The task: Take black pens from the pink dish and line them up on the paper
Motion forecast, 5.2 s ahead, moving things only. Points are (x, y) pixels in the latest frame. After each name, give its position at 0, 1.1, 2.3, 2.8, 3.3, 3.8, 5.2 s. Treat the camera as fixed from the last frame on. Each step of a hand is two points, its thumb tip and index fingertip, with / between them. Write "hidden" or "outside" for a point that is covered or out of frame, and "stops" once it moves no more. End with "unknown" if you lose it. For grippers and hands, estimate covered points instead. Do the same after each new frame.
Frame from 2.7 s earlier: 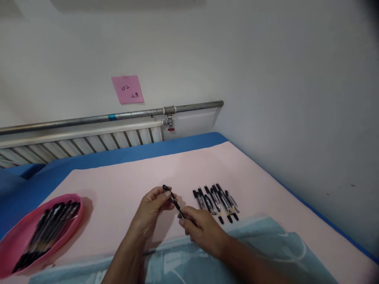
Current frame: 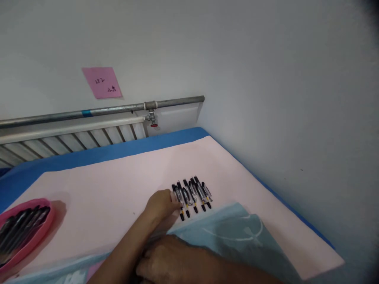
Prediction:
black pen with clear barrel: (177, 202) (149, 199) (166, 196) (173, 200) (161, 219) (154, 226) (156, 227)
thin black ink refill: hidden (176, 197) (147, 200) (147, 201) (141, 189) (136, 183) (143, 190)
left hand: (178, 203)/(173, 203) (148, 200)/(147, 205) (160, 203)/(163, 207) (159, 204)/(157, 210) (144, 193)/(142, 196) (140, 187)/(139, 182) (145, 196)/(145, 191)
right hand: outside/(144, 279) (181, 206)/(181, 208) (162, 197)/(160, 197) (177, 182)/(176, 189) (158, 201)/(158, 213) (146, 215)/(153, 225) (146, 216)/(153, 224)

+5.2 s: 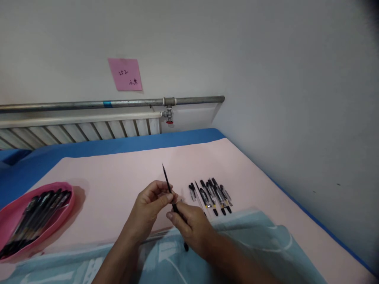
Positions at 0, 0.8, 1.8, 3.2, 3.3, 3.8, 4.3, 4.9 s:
black pen with clear barrel: (180, 226) (199, 206) (192, 213) (186, 229) stops
left hand: (172, 194)/(171, 188) (181, 199)/(179, 198) (174, 197)/(174, 195) (175, 197)/(178, 196) (175, 195)/(177, 193) (173, 190)/(177, 193) (176, 194)/(175, 197) (177, 194)/(181, 195)
right hand: (170, 214)/(177, 222) (194, 194)/(194, 202) (181, 210)/(176, 204) (173, 209)/(179, 224) (172, 210)/(181, 224) (172, 208)/(177, 219) stops

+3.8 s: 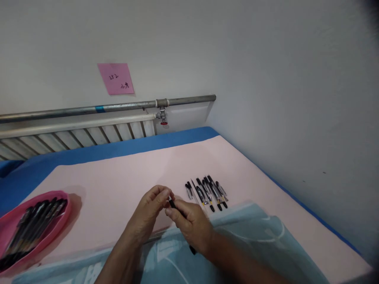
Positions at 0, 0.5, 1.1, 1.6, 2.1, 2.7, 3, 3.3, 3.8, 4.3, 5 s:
black pen with clear barrel: (182, 225) (183, 225) (183, 226) (183, 227) (184, 235) (209, 197) (208, 197) (206, 197) (188, 218) (183, 223) (179, 219)
clear and black pen cap: (188, 191) (188, 191) (188, 191) (188, 191) (188, 191) (188, 191) (188, 190) (187, 188) (166, 183) (167, 187) (172, 192)
left hand: (168, 190)/(172, 193) (171, 193)/(170, 197) (172, 193)/(176, 195) (172, 195)/(175, 198) (172, 198)/(174, 199) (189, 202)/(197, 193) (188, 198)/(191, 196) (190, 195)/(190, 198) (171, 188)/(169, 185) (172, 192)/(171, 192) (178, 201)/(174, 200)
right hand: (168, 208)/(173, 218) (169, 208)/(174, 218) (169, 207)/(174, 218) (171, 206)/(173, 218) (170, 209)/(168, 222) (206, 175)/(201, 183) (204, 176)/(199, 184) (203, 177)/(199, 185) (179, 200)/(184, 214) (171, 208)/(174, 218) (173, 215)/(177, 224)

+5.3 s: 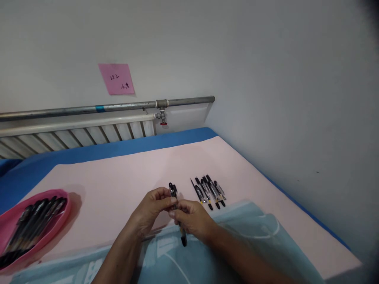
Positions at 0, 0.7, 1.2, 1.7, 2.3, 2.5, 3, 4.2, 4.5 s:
black pen with clear barrel: (178, 215) (95, 195) outside hidden hidden hidden hidden hidden hidden
clear and black pen cap: (172, 190) (71, 181) outside hidden hidden hidden hidden hidden hidden
black pen with clear barrel: (176, 194) (176, 194) (176, 194) (176, 194) (181, 199) (192, 195) (213, 182) (175, 216) (173, 216)
thin black ink refill: (196, 191) (196, 191) (196, 191) (196, 191) (196, 191) (196, 191) (197, 192) (148, 182) (147, 182)
left hand: (177, 199)/(173, 200) (89, 181)/(91, 183) (1, 212)/outside (114, 182)/(115, 185) (182, 190)/(180, 196) (192, 184)/(190, 192) (195, 182)/(196, 182) (147, 179)/(145, 172) (146, 177)/(142, 171)
right hand: (171, 212)/(176, 219) (173, 205)/(172, 208) (170, 211)/(170, 213) (188, 187)/(187, 189) (201, 180)/(199, 182) (190, 191)/(188, 186) (209, 175)/(208, 172) (173, 214)/(168, 211) (171, 214)/(167, 211)

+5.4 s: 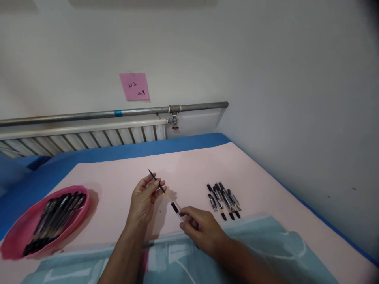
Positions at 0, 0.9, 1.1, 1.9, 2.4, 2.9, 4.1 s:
black pen with clear barrel: (184, 222) (184, 221) (185, 221) (169, 197) (170, 199) (177, 202) (177, 204)
small silver pen tip: hidden hidden hidden (210, 218) (209, 216) (206, 192) (190, 195)
left hand: (159, 180)/(155, 175) (159, 180)/(156, 175) (165, 183)/(162, 178) (173, 186)/(175, 184) (175, 188)/(177, 186) (185, 195)/(189, 201) (182, 201)/(183, 210)
right hand: (183, 223)/(178, 217) (183, 223)/(178, 216) (183, 221)/(179, 214) (214, 196)/(209, 198) (212, 215)/(211, 220) (206, 193)/(205, 193) (193, 195)/(190, 194)

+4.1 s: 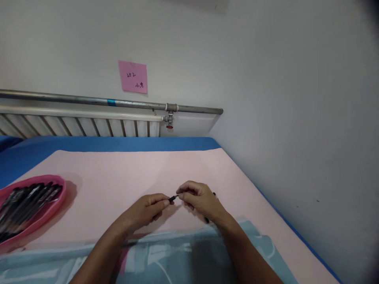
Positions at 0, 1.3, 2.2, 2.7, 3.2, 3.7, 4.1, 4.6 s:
small silver pen tip: (178, 195) (174, 205) hidden hidden hidden hidden hidden hidden
left hand: (170, 200)/(169, 209) (168, 205)/(170, 217) (168, 201)/(171, 212) (168, 201)/(171, 213) (167, 201)/(171, 213) (167, 202)/(171, 214) (171, 203)/(172, 213) (167, 198)/(167, 203)
right hand: (181, 195)/(178, 193) (178, 203)/(176, 207) (175, 198)/(174, 203) (174, 197)/(176, 205) (175, 200)/(174, 203) (174, 202)/(173, 205) (176, 193)/(182, 206) (194, 186)/(198, 193)

